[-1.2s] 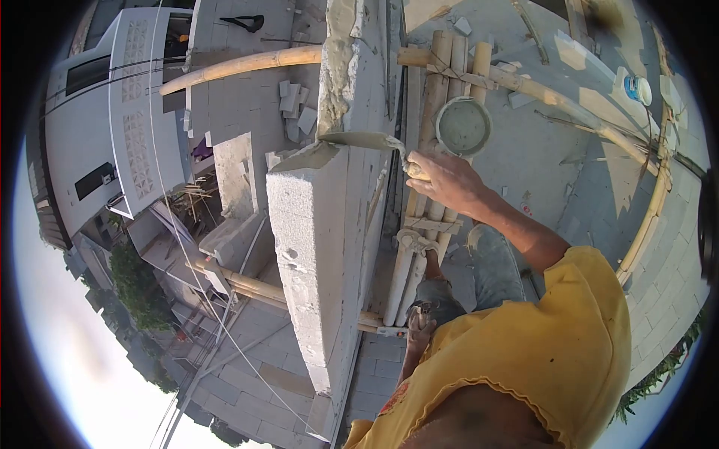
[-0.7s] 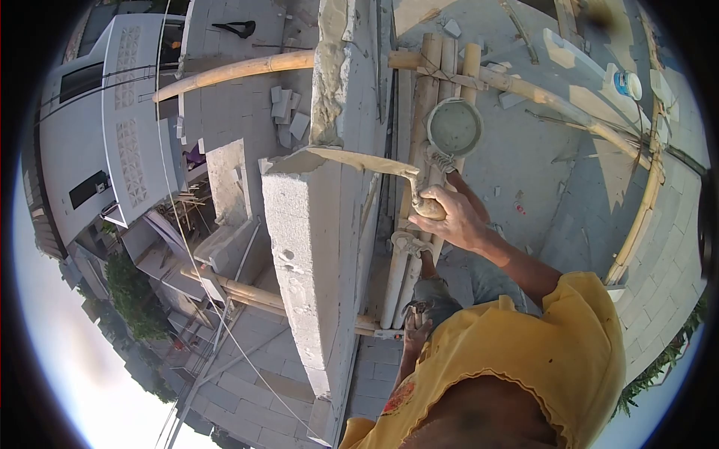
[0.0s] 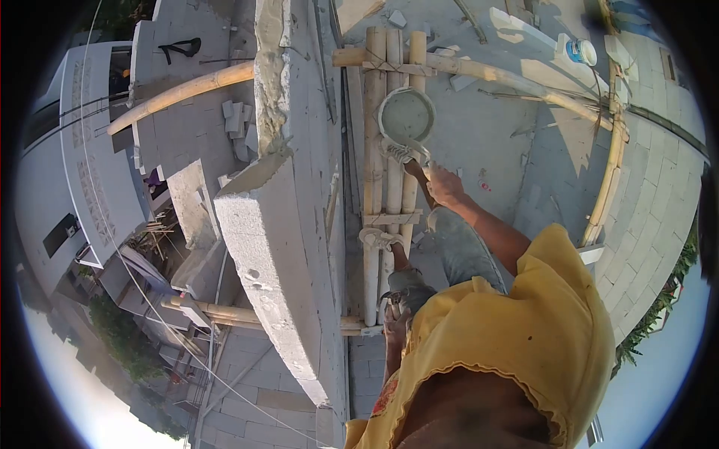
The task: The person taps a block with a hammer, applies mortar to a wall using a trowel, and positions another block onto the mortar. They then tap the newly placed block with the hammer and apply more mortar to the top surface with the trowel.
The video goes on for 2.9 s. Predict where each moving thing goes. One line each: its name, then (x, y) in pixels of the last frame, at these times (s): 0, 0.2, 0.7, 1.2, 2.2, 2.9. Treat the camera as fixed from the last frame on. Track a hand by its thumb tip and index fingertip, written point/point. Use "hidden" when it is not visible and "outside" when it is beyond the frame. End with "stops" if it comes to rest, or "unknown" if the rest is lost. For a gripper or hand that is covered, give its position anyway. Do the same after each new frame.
metal trowel with wooden handle: (419, 155) (408, 132) (401, 122) (401, 122) hidden hidden
hammer with wooden handle: (394, 305) (396, 314) (393, 300) (369, 325) (359, 378) (360, 391)
left hand: (408, 310)/(399, 302) (409, 317)/(401, 309) (408, 312)/(400, 306) (383, 357)/(361, 348) (426, 387)/(433, 369) (449, 386)/(452, 368)
right hand: (431, 181)/(433, 171) (413, 155)/(415, 144) (419, 282)/(415, 273) (362, 308)/(369, 312) (365, 379)/(363, 378) (365, 390)/(363, 392)

